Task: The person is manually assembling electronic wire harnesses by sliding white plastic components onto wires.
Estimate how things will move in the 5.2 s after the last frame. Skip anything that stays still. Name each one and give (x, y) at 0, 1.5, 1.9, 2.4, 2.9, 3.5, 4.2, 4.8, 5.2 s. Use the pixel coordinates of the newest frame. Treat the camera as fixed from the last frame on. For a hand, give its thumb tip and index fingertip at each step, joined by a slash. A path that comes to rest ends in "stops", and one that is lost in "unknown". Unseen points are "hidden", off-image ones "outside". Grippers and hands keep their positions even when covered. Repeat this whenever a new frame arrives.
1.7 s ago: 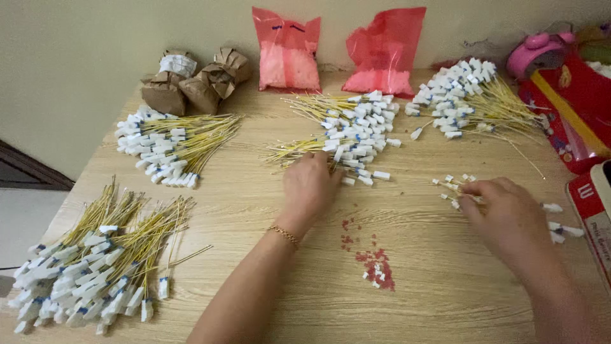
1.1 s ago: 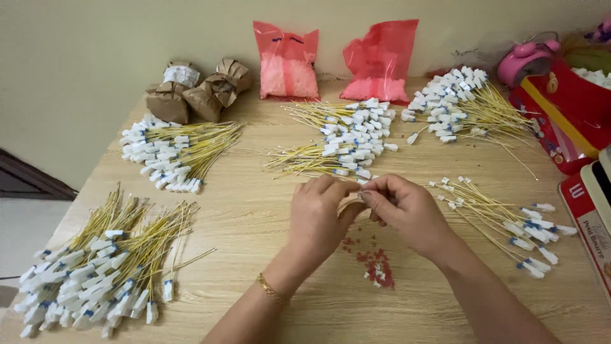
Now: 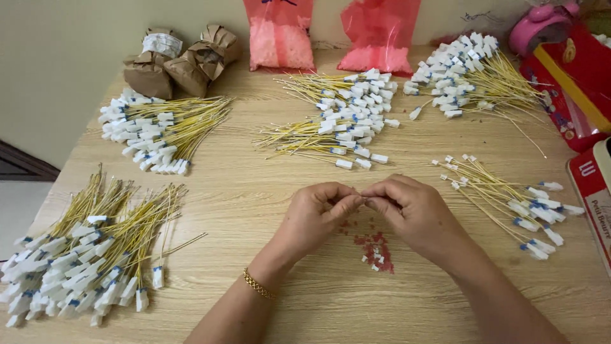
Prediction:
yellow wire harness with white plug: (364, 197) (393, 197) (390, 197) (374, 201) (375, 202) (374, 201) (377, 205) stops
left hand: (360, 204)/(362, 204) (366, 274)/(359, 256) (357, 236)/(356, 228) (358, 205)/(354, 196) (354, 203)/(353, 195) (356, 202)/(355, 194) (356, 203)/(357, 196) (360, 208)/(361, 199) (359, 209)/(360, 200)
right hand: (372, 199)/(365, 198) (384, 197)/(383, 197) (384, 200)/(380, 203) (378, 209)/(378, 213) (377, 210)/(378, 215) (380, 206)/(376, 211) (379, 212)/(378, 216) stops

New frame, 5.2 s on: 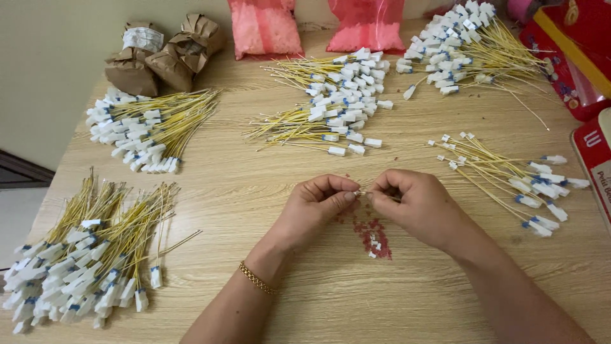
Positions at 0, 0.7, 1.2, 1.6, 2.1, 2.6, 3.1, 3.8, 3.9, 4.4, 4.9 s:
yellow wire harness with white plug: (374, 194) (373, 193) (449, 153) hidden hidden hidden hidden hidden hidden hidden hidden
yellow wire harness with white plug: (304, 145) (304, 145) (304, 145) (314, 155) (344, 182) (343, 181) (349, 178) (349, 179) (350, 178) (351, 183) (382, 172)
small white connector housing: (357, 193) (359, 193) (428, 148) hidden hidden hidden hidden hidden hidden hidden hidden
left hand: (354, 199)/(355, 190) (356, 197)/(355, 189) (316, 172)/(320, 154) (300, 171)/(297, 151) (340, 184)/(341, 180) (341, 185)/(342, 189) (340, 182)/(340, 176) (342, 183)/(342, 180) (342, 183)/(342, 178) (335, 179)/(337, 186) (358, 210)/(352, 194)
right hand: (373, 201)/(377, 207) (374, 197)/(373, 202) (440, 171)/(443, 168) (335, 164)/(342, 156) (370, 180)/(362, 182) (351, 186)/(343, 182) (366, 183)/(365, 187) (356, 183)/(355, 186) (358, 183)/(357, 184) (355, 190)/(356, 187) (370, 178)/(374, 176)

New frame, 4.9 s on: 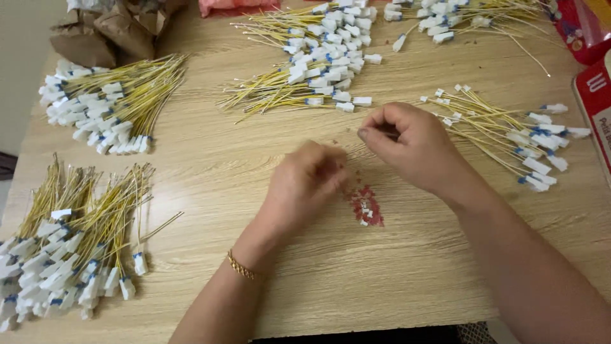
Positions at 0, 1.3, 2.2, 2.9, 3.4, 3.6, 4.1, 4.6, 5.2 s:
yellow wire harness with white plug: (377, 132) (349, 150) (359, 152) hidden hidden hidden hidden hidden hidden
yellow wire harness with white plug: (309, 102) (309, 102) (309, 102) (309, 102) (316, 99) (317, 103) (319, 117) (331, 148) (316, 143)
left hand: (353, 176)/(345, 160) (325, 145)/(331, 139) (332, 149)/(336, 144) (346, 152)/(353, 136) (383, 211)/(378, 200) (372, 196)/(365, 191) (351, 176)/(347, 168) (343, 153)/(343, 143) (326, 145)/(328, 143)
right hand: (364, 140)/(368, 137) (355, 155)/(355, 158) (353, 163)/(357, 165) (413, 157)/(412, 159) (362, 113)/(362, 103) (358, 114)/(362, 106) (360, 122)/(356, 107) (358, 145)/(353, 140) (356, 142)/(350, 118)

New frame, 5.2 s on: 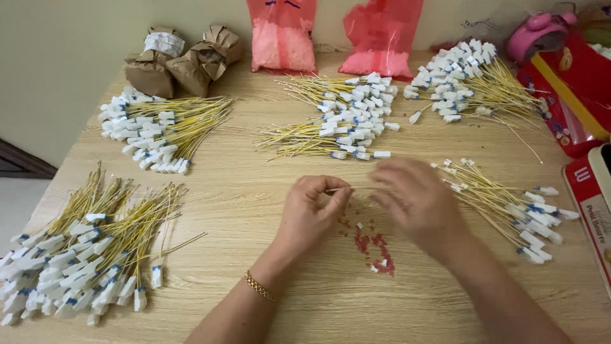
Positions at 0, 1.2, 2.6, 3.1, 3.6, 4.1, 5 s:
yellow wire harness with white plug: (344, 189) (358, 187) (378, 188) (371, 193) (382, 198) (385, 196) (380, 197)
right hand: (375, 194)/(373, 174) (373, 194)/(370, 196) (378, 195)/(379, 200) (375, 201)/(373, 204) (373, 206)/(375, 209) (374, 204)/(377, 208) (367, 202)/(370, 208)

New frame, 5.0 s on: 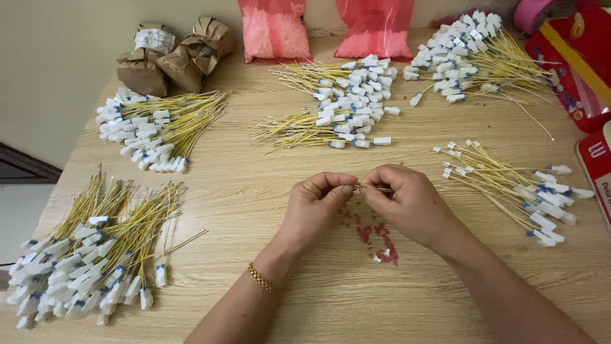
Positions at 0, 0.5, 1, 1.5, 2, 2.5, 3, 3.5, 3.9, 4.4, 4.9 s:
yellow wire harness with white plug: (374, 187) (373, 185) (407, 173) hidden hidden hidden hidden hidden hidden hidden hidden
yellow wire harness with white plug: hidden hidden hidden hidden (309, 148) (336, 149) (355, 182) (356, 185) (367, 175) (352, 180) (373, 179)
small white connector housing: (356, 186) (359, 185) (383, 172) hidden hidden hidden hidden hidden hidden hidden hidden
left hand: (352, 188)/(353, 181) (356, 191)/(357, 183) (343, 182)/(344, 165) (324, 171)/(326, 155) (312, 175)/(310, 153) (325, 173)/(308, 143) (348, 188)/(350, 185) (355, 197)/(355, 194) (347, 183)/(349, 187) (353, 188)/(354, 188) (344, 181)/(348, 186)
right hand: (365, 192)/(368, 198) (365, 192)/(366, 193) (402, 179)/(399, 174) (421, 159)/(417, 155) (334, 153)/(346, 149) (376, 149)/(372, 138) (387, 184)/(382, 162) (387, 185)/(383, 161) (409, 165)/(411, 144) (364, 180)/(357, 181) (369, 185)/(372, 186)

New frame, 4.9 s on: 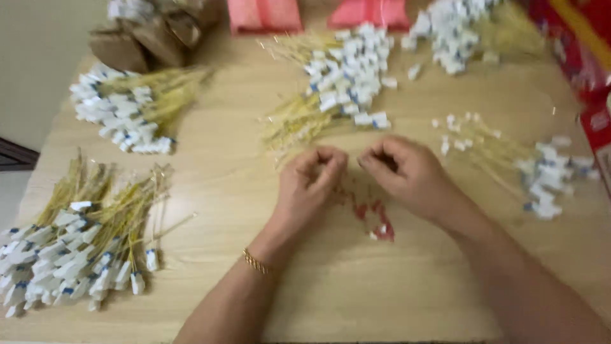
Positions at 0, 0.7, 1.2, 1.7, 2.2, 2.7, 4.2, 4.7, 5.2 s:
yellow wire harness with white plug: (372, 160) (396, 147) (393, 150) (385, 158) (369, 166) (375, 168) (381, 171) (379, 173) (492, 146)
small white connector housing: hidden hidden hidden hidden (352, 164) (352, 165) (357, 169) (361, 171) (474, 136)
left hand: (343, 162)/(347, 167) (392, 238)/(388, 229) (373, 225)/(376, 212) (355, 185)/(361, 175) (350, 169)/(346, 160) (349, 167)/(348, 159) (352, 175)/(350, 167) (356, 176)/(354, 169) (336, 154)/(341, 141)
right hand: (368, 166)/(371, 167) (385, 150)/(382, 151) (381, 156)/(380, 155) (378, 164)/(375, 167) (374, 172)/(372, 174) (371, 175)/(372, 173) (374, 178)/(376, 180) (371, 180)/(375, 183) (494, 139)/(493, 134)

